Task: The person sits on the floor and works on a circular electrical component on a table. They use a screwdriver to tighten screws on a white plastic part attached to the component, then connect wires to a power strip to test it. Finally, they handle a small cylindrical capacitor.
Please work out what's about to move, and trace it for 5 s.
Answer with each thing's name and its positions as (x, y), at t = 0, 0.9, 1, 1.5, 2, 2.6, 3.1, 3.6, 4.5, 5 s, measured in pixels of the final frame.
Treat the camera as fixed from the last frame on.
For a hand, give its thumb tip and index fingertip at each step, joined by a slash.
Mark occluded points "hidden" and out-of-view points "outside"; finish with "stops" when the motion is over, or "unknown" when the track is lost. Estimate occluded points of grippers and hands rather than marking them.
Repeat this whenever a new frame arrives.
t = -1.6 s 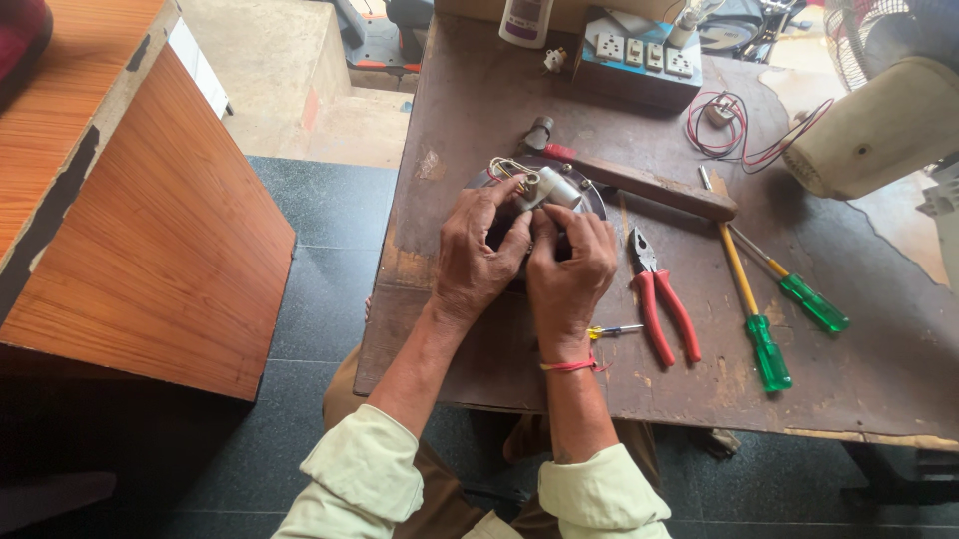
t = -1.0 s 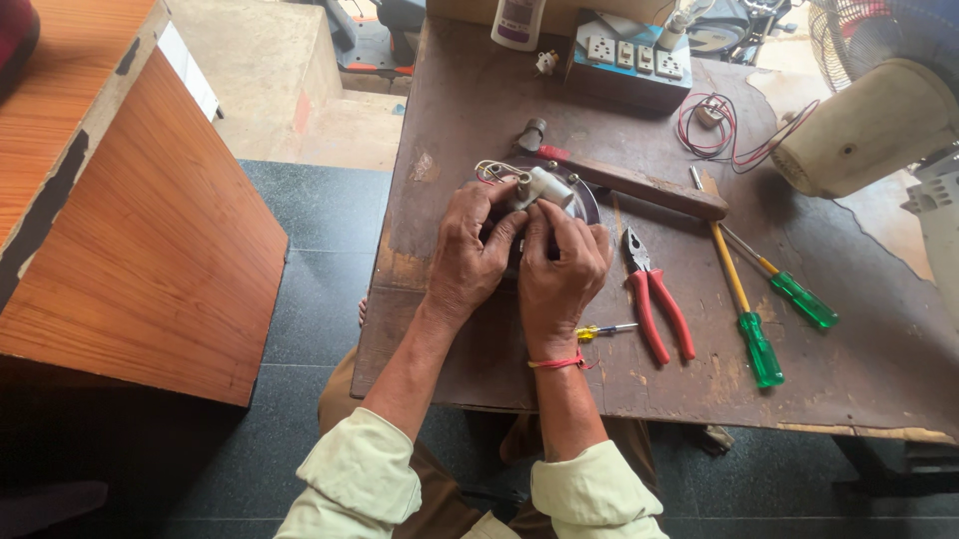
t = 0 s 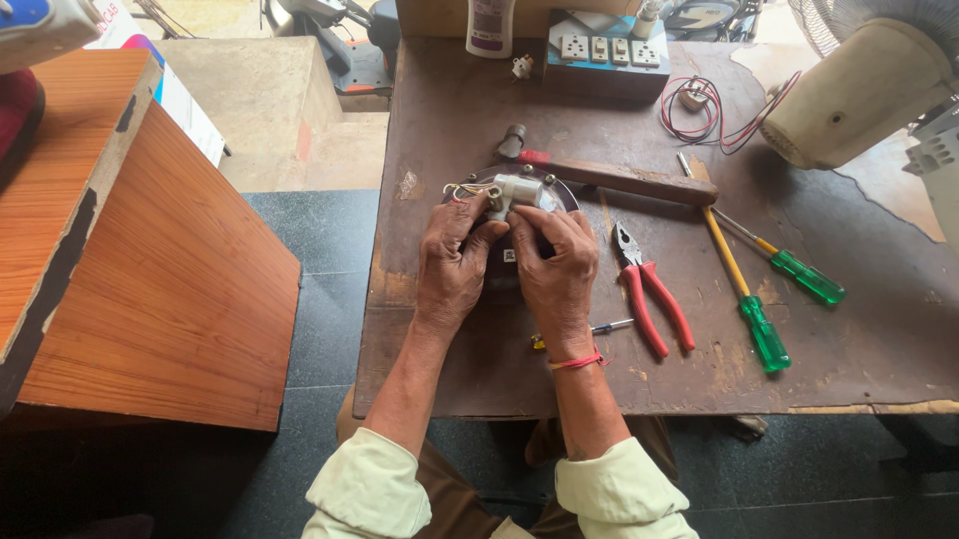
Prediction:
right hand: (511, 217)/(517, 209) (529, 218)/(534, 224) (530, 220)/(537, 230) (540, 226)/(542, 232) (541, 228)/(540, 233) (541, 225)/(541, 223) (531, 219)/(535, 216) (534, 224)/(534, 216) (526, 225)/(531, 220) (524, 214)/(533, 226)

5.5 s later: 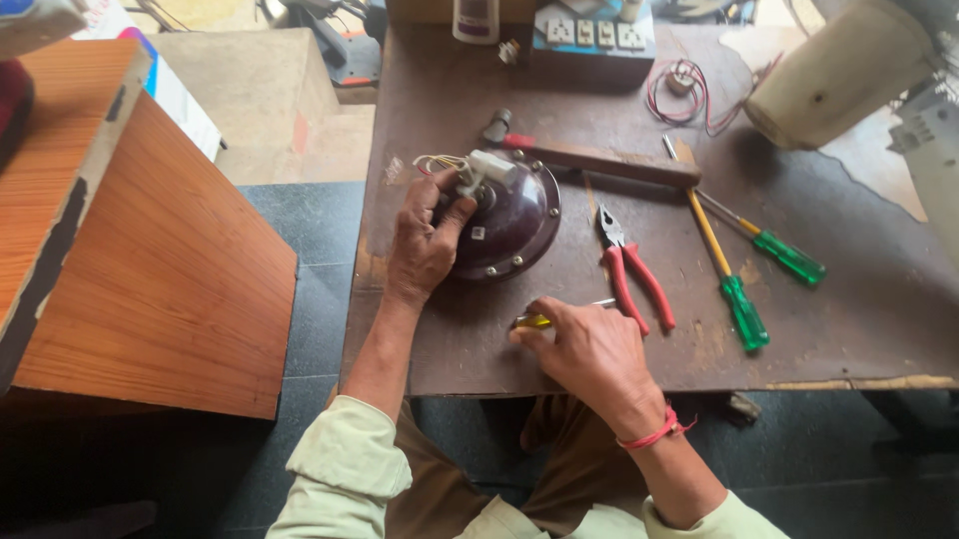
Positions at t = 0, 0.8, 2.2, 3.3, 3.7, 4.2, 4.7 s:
small yellow screwdriver: (551, 316) (531, 246) (522, 214) (535, 230) stops
right hand: (523, 329)/(537, 314) (541, 257)/(542, 236) (530, 226)/(537, 211) (540, 236)/(545, 226) (543, 229)/(548, 221) stops

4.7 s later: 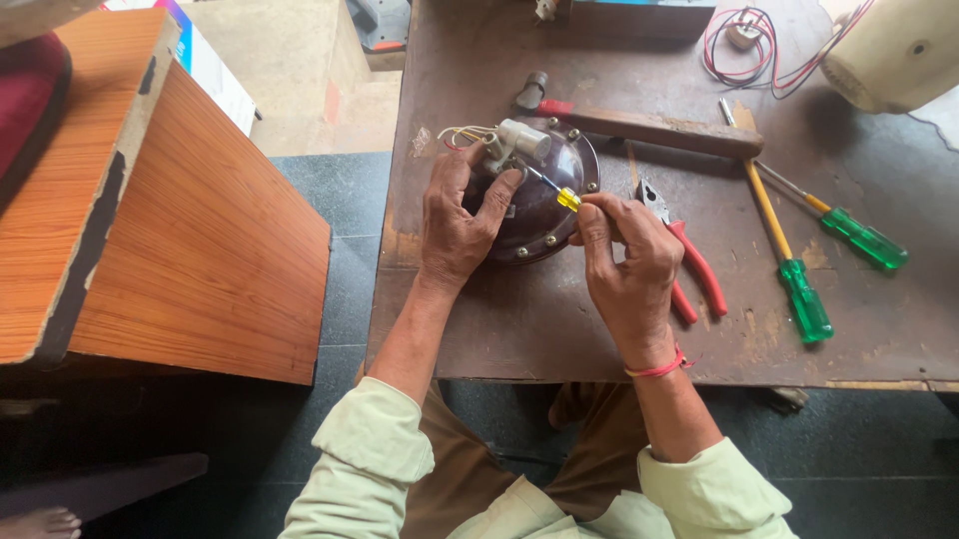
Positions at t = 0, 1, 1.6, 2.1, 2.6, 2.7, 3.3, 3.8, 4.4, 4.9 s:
round maroon fan motor with capacitor: (526, 192) (523, 193) (521, 196) (518, 194) (515, 197) (513, 197) (504, 201) (507, 199) (522, 196) (526, 196)
small yellow screwdriver: (571, 199) (573, 194) (568, 203) (566, 192) (564, 191) (565, 195) (544, 202) (559, 205) (577, 191) (580, 179)
left hand: (514, 176)/(492, 143) (511, 174)/(493, 146) (510, 179)/(490, 152) (510, 180)/(487, 154) (507, 179)/(485, 148) (503, 180)/(481, 147) (499, 182)/(474, 150) (499, 181)/(479, 147) (516, 180)/(498, 153) (526, 186)/(501, 153)
right hand: (583, 205)/(584, 200) (575, 200)/(576, 185) (564, 208)/(575, 193) (568, 193)/(574, 186) (567, 192)/(572, 168) (560, 201)/(571, 184) (542, 202)/(544, 188) (547, 203)/(558, 190) (566, 179)/(572, 169) (572, 181)/(588, 178)

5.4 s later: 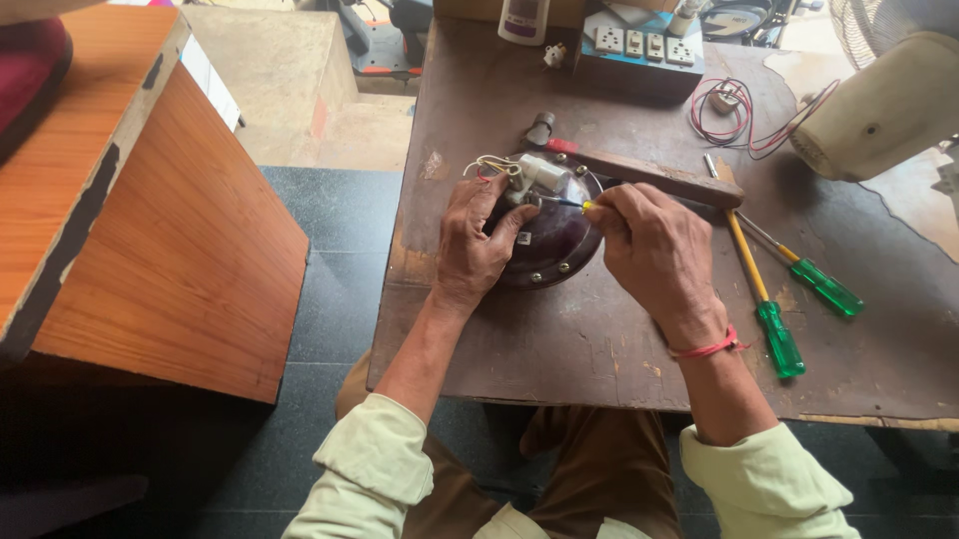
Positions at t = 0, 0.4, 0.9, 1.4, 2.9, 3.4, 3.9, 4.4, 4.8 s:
right hand: (592, 208)/(602, 201) (577, 216)/(588, 203) (575, 218)/(573, 201) (567, 216)/(577, 197) (576, 219)/(590, 191) (582, 215)/(589, 191) (583, 213)/(597, 195) (590, 216)/(590, 196) (588, 211)/(582, 198)

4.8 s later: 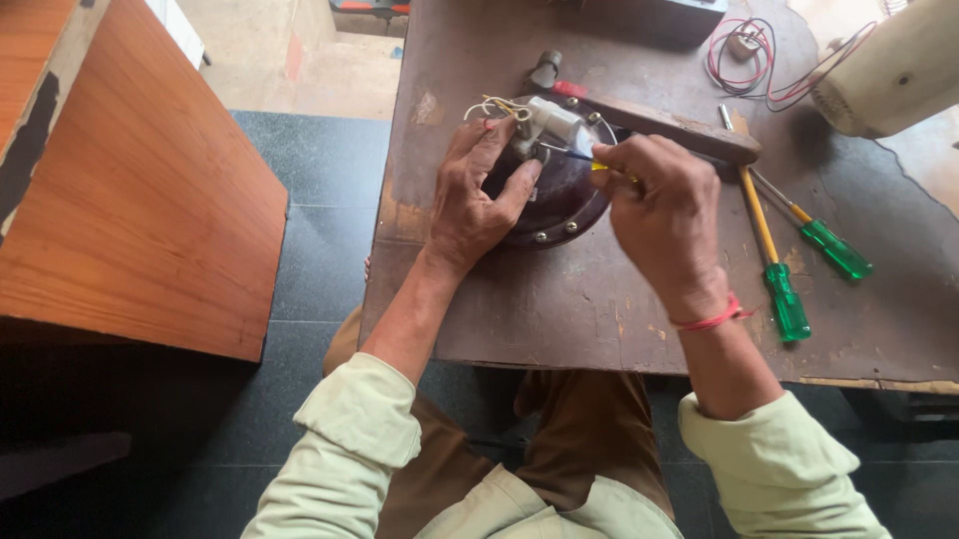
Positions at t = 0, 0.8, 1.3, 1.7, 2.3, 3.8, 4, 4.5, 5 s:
round maroon fan motor with capacitor: (544, 174) (535, 177) (552, 167) (554, 171) (561, 175) (611, 318) (589, 303) (535, 246) (521, 225)
small yellow screwdriver: (601, 165) (592, 171) (662, 209) (631, 246) (633, 244) hidden hidden (635, 278) hidden
left hand: (530, 168)/(519, 120) (528, 159)/(513, 120) (545, 146)/(529, 110) (539, 140)/(542, 93) (559, 136)/(559, 113) (667, 311)/(671, 273) (631, 268)/(632, 240) (516, 204)/(529, 192) (515, 194)/(519, 176)
right hand: (607, 170)/(602, 156) (590, 178)/(586, 165) (650, 213)/(665, 187) (628, 250)/(638, 230) (629, 237)/(635, 221) (713, 281)/(662, 258) (680, 286)/(641, 266) (592, 238)/(580, 211) (577, 208)/(567, 180)

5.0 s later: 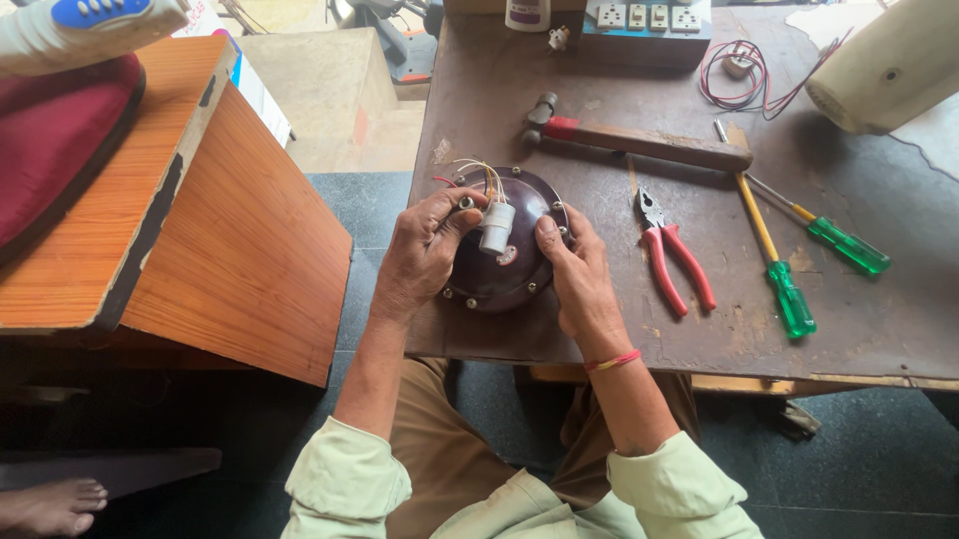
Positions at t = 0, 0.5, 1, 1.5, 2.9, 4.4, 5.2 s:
left hand: (481, 212)/(486, 198) (475, 203)/(488, 192) (480, 199)/(499, 194) (476, 185)/(496, 190) (500, 186)/(501, 193) (493, 205)/(485, 208) (499, 206)/(479, 212)
right hand: (543, 221)/(542, 199) (534, 248)/(550, 225) (519, 215)/(543, 176) (522, 208)/(540, 176) (531, 195)/(538, 193) (506, 216)/(510, 215) (480, 248)/(503, 182)

